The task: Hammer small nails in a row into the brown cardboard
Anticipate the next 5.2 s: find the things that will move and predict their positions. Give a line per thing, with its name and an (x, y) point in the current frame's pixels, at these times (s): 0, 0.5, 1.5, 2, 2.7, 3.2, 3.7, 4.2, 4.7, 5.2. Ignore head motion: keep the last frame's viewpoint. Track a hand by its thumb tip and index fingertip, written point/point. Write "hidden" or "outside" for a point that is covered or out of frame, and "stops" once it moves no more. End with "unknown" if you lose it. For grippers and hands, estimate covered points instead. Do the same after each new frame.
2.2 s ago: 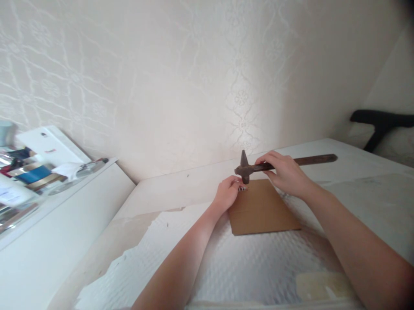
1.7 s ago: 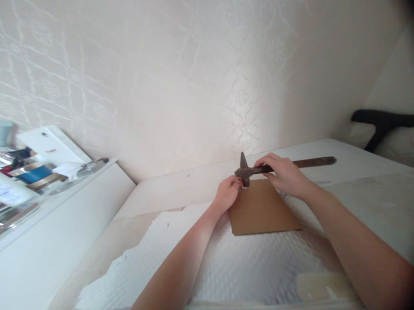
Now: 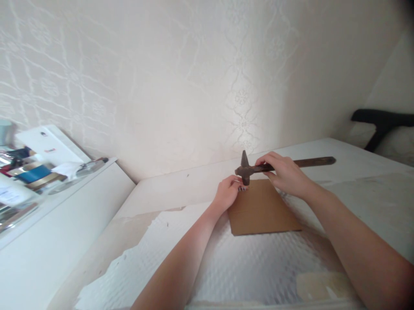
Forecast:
hammer with dark wooden handle: (282, 166) (281, 167) (281, 168) (282, 164) (310, 173) (320, 184) (323, 185) stops
left hand: (237, 184)/(244, 186) (238, 183)/(245, 185) (238, 183)/(244, 186) (238, 184)/(245, 185) (237, 185)/(244, 184) (234, 183)/(241, 182) (203, 176)/(206, 172) (193, 179)/(192, 175) (189, 179)/(191, 179) (193, 179)/(193, 179)
right hand: (268, 171)/(257, 169) (267, 172)/(257, 169) (267, 172)/(257, 171) (267, 170)/(258, 168) (285, 165)/(280, 151) (292, 168)/(293, 159) (273, 165)/(271, 157) (251, 180)/(247, 173) (250, 181)/(247, 175) (250, 181)/(246, 177)

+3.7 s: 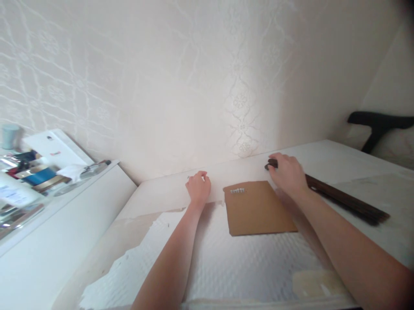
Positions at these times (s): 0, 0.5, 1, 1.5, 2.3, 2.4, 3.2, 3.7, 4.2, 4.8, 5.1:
small metal nail: (189, 177) (192, 178) (194, 179) (196, 180) hidden hidden hidden hidden hidden (201, 178) (211, 177)
left hand: (203, 178)/(206, 174) (194, 181)/(193, 177) (190, 181)/(192, 181) (193, 181)/(193, 181) (200, 180)/(203, 178) (200, 179)/(203, 179) (199, 181)/(200, 181) (197, 181)/(197, 182) (198, 180)/(198, 182) (200, 179)/(199, 181) (209, 176)/(209, 179)
right hand: (271, 166)/(269, 159) (250, 182)/(246, 174) (249, 182)/(246, 176) stops

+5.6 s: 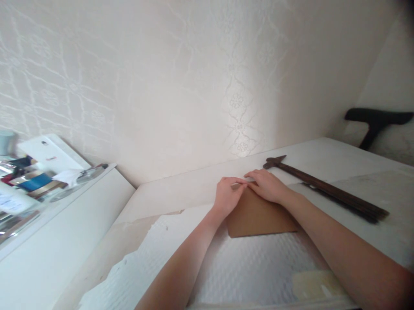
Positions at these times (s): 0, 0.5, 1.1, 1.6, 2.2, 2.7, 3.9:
hammer with dark wooden handle: (319, 184) (319, 184) (318, 184) (317, 175) (288, 167) (285, 166) (283, 165)
left hand: (243, 185)/(247, 185) (243, 189)/(247, 189) (240, 179)/(247, 189) (234, 172)/(247, 182) stops
right hand: (248, 182)/(244, 178) (247, 183)/(244, 179) (289, 168)/(287, 160) (290, 166)/(285, 154) (269, 170)/(257, 166) (267, 170)/(255, 168) (267, 170)/(256, 169)

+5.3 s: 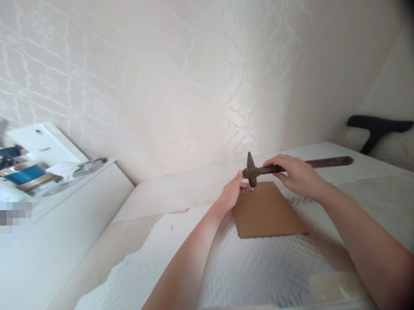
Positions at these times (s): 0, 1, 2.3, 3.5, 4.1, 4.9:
left hand: (239, 170)/(255, 186) (239, 171)/(255, 187) (228, 185)/(228, 179) (229, 185)/(229, 180) (248, 205)/(245, 186) (250, 197)/(242, 181)

